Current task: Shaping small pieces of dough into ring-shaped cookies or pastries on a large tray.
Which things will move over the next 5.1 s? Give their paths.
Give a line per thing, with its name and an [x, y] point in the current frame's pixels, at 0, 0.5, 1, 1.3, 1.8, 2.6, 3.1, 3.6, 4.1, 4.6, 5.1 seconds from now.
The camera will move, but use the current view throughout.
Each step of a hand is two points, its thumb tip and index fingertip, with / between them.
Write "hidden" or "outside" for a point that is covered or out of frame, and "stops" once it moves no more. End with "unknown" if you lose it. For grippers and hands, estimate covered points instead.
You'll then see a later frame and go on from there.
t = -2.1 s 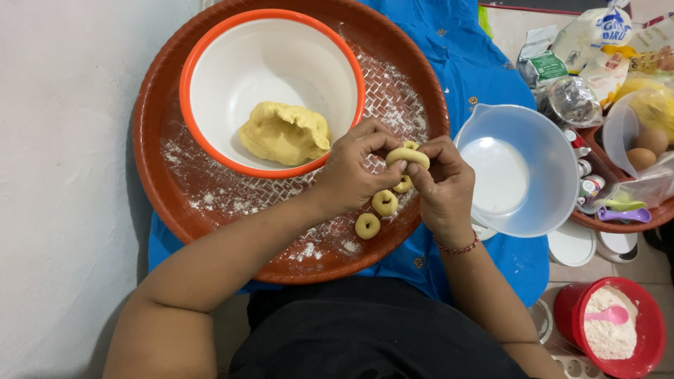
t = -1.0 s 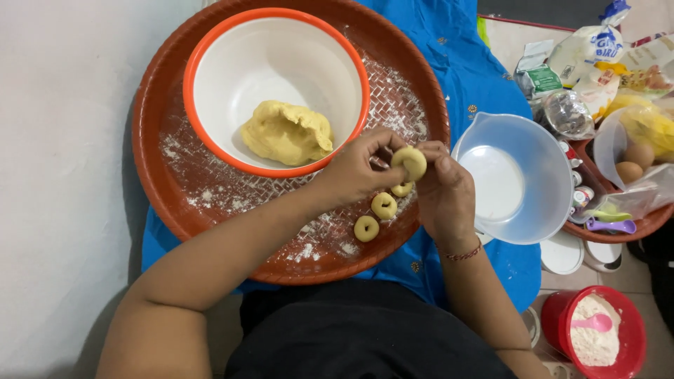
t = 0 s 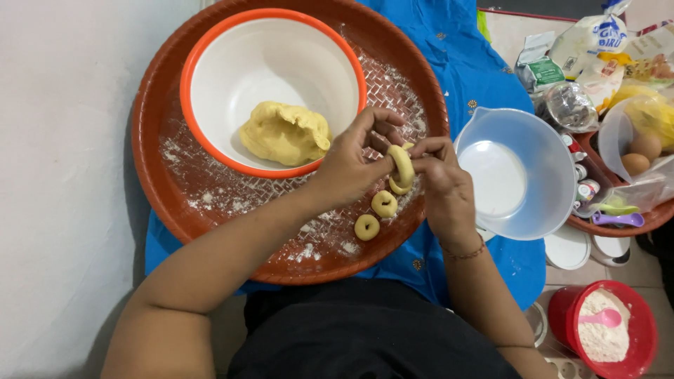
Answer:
small dough ring: [401, 166] [406, 167] [409, 169] [407, 161] [411, 152] [422, 150] [410, 152] [405, 144] [399, 151] [375, 187] [338, 238]
left hand: [400, 156]/[400, 121] [401, 160]/[390, 94] [407, 169]/[401, 108] [400, 157]/[401, 115] [407, 159]/[407, 141] [378, 134]/[386, 147] [407, 158]/[406, 144] [402, 146]/[400, 143] [400, 158]/[391, 110] [382, 135]/[386, 145] [377, 127]/[382, 133]
right hand: [432, 168]/[398, 166] [450, 167]/[402, 167] [456, 165]/[404, 163] [406, 184]/[404, 166] [413, 163]/[418, 145] [434, 152]/[435, 141] [420, 156]/[422, 142] [410, 160]/[427, 139] [400, 163]/[413, 138] [378, 193]/[383, 173] [345, 239]/[346, 226]

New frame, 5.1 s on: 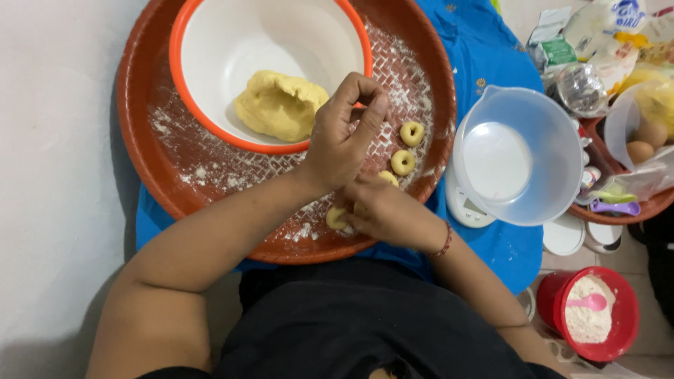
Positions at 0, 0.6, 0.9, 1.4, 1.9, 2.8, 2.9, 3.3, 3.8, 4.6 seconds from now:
small piece of yellow dough: hidden hidden hidden hidden hidden hidden hidden [359, 46] [473, 59] [415, 118]
white bowl with orange rim: [271, 65] [271, 65] [271, 65] [271, 65] [271, 65] [271, 65] [271, 65] [271, 61] [251, 57] [256, 50]
left hand: [383, 98]/[388, 105] [298, 91]/[296, 52] [286, 117]/[295, 84] [287, 86]/[287, 76] [266, 101]/[283, 76] [267, 91]/[287, 78] [267, 92]/[287, 76] [273, 96]/[285, 76] [273, 83]/[258, 44] [398, 136]/[399, 120]
right hand: [344, 219]/[345, 205] [341, 198]/[335, 183] [346, 163]/[339, 141] [314, 115]/[313, 86] [308, 114]/[298, 69] [302, 80]/[297, 71] [308, 78]/[301, 68] [359, 56]/[353, 31] [538, 88]/[505, 52] [427, 124]/[440, 100]

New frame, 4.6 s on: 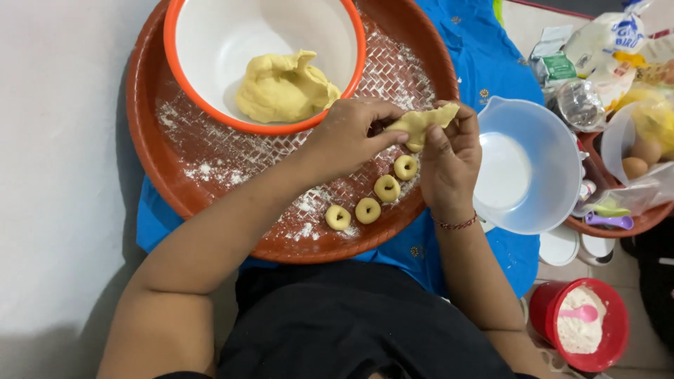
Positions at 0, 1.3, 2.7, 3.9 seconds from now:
small piece of yellow dough: [422, 123] [467, 181] [416, 140] [414, 145]
left hand: [405, 140]/[407, 124] [318, 51]/[317, 30] [418, 157]/[424, 122] [413, 132]/[425, 148]
right hand: [433, 130]/[447, 107] [475, 197]/[469, 180] [412, 141]/[434, 130] [406, 158]/[433, 114]

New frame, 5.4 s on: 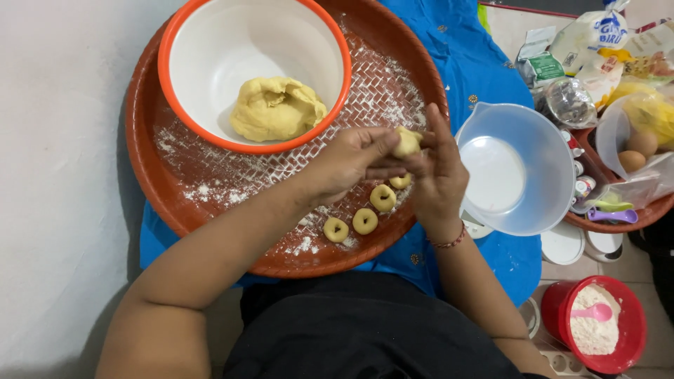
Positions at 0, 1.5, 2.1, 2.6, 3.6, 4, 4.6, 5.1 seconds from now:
small piece of yellow dough: [405, 143] [398, 152] [407, 150] [391, 154] [401, 149] [402, 150] [395, 160] [394, 161]
left hand: [399, 137]/[412, 143] [398, 139]/[409, 139] [402, 137]/[414, 141] [401, 150]/[408, 139] [393, 133]/[406, 138] [394, 136]/[408, 138] [397, 143]/[412, 143] [412, 164]/[399, 120]
right hand: [412, 154]/[417, 118] [401, 158]/[414, 156] [418, 162]/[415, 129] [395, 164]/[417, 145] [396, 156]/[410, 129] [396, 156]/[410, 132] [402, 158]/[406, 156] [387, 178]/[399, 141]

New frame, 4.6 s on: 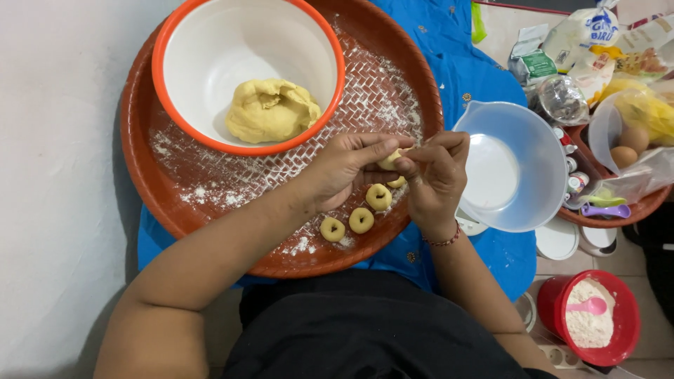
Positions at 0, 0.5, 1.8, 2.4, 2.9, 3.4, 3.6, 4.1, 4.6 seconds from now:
small piece of yellow dough: [391, 159] [390, 160] [398, 159] [389, 163] [386, 166] [388, 162] [387, 165] [394, 145] [395, 140]
left hand: [393, 142]/[407, 141] [407, 163]/[394, 119] [401, 148]/[415, 145] [399, 144]/[410, 156] [393, 134]/[413, 154] [391, 136]/[410, 157] [395, 142]/[402, 164] [392, 139]/[416, 128] [382, 125]/[396, 125]
right hand: [397, 157]/[401, 155] [382, 177]/[394, 140] [406, 157]/[409, 149] [400, 155]/[405, 153] [397, 156]/[399, 156] [398, 153]/[397, 145] [395, 154]/[414, 141] [396, 156]/[409, 139] [415, 146]/[414, 130]

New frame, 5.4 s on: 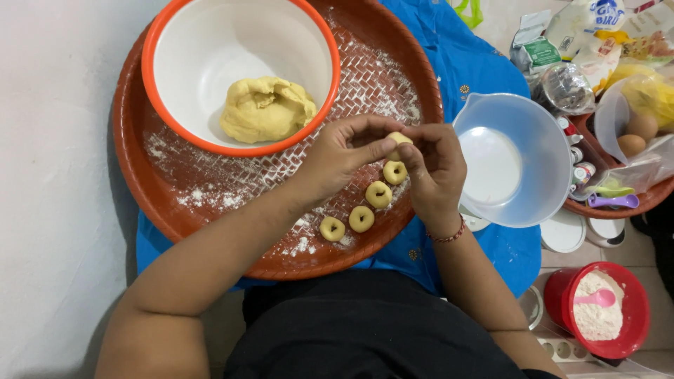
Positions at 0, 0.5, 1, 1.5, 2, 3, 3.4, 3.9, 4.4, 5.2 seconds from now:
small piece of yellow dough: [398, 145] [396, 142] [392, 139] [392, 144] [394, 157] [349, 172] [353, 170] [358, 168] [363, 167] hidden
left hand: [391, 136]/[399, 125] [390, 136]/[395, 124] [387, 133]/[391, 121] [386, 127]/[393, 130] [397, 144]/[408, 143] [325, 89]/[397, 101] [328, 115]/[398, 106] [308, 102]/[388, 103] [295, 96]/[387, 90] [293, 92]/[387, 95]
right hand: [406, 145]/[408, 129] [419, 142]/[414, 129] [413, 144]/[419, 124] [420, 145]/[410, 119] [410, 145]/[410, 150] [352, 182]/[359, 149] [333, 207]/[331, 174] [338, 205]/[335, 165] [351, 183]/[356, 142] [335, 207]/[323, 174]

